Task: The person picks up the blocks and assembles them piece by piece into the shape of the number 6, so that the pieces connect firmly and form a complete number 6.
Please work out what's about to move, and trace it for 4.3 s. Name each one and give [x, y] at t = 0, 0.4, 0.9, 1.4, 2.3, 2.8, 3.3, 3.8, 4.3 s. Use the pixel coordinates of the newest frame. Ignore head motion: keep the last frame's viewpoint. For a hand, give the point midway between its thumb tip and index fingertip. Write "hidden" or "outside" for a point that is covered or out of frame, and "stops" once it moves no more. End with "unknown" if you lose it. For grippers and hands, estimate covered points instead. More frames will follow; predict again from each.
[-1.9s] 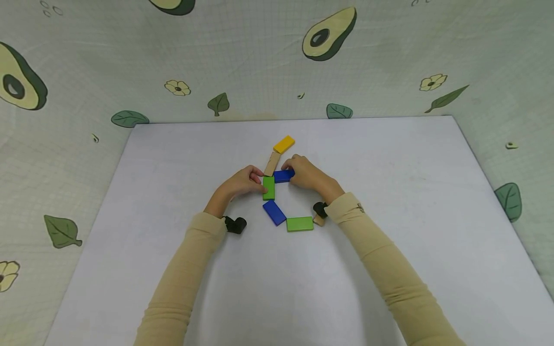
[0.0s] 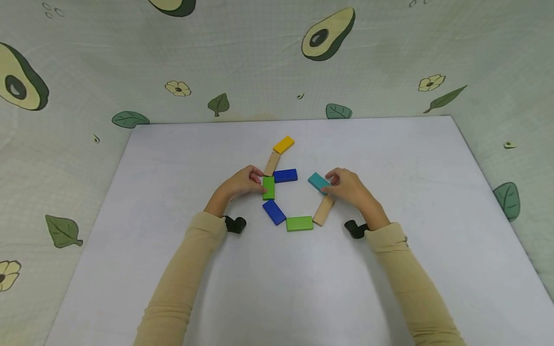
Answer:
teal block: [320, 183] [320, 182] [318, 182] [313, 182] [309, 181] stops
right hand: [328, 184] [326, 184] [323, 185] [318, 185] [314, 183] stops

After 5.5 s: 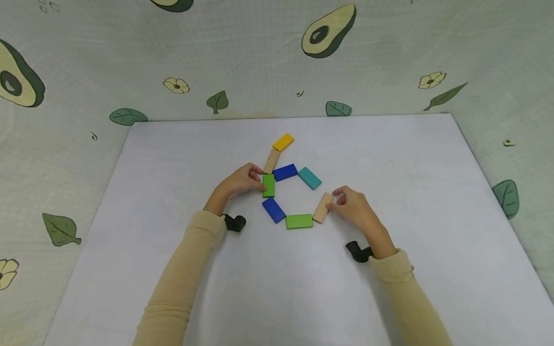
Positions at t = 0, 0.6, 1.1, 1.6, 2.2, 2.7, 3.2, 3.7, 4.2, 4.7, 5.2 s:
right hand: [334, 200] [326, 198] [324, 195] [327, 193] [330, 193] [329, 190] [328, 186] [322, 176] [322, 177] [326, 178] [327, 207]

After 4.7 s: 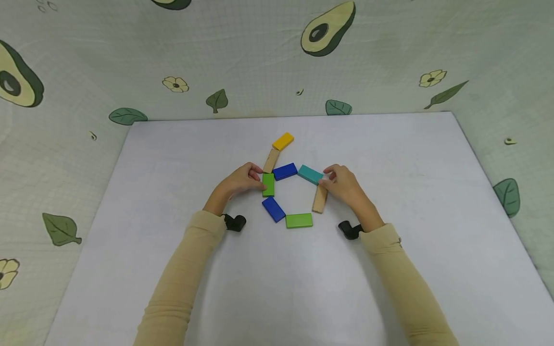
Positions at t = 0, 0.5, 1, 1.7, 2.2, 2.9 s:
left hand: [264, 180] [264, 179] [262, 178] [263, 200] [268, 212] [271, 212]
right hand: [325, 177] [327, 206] [315, 220] stops

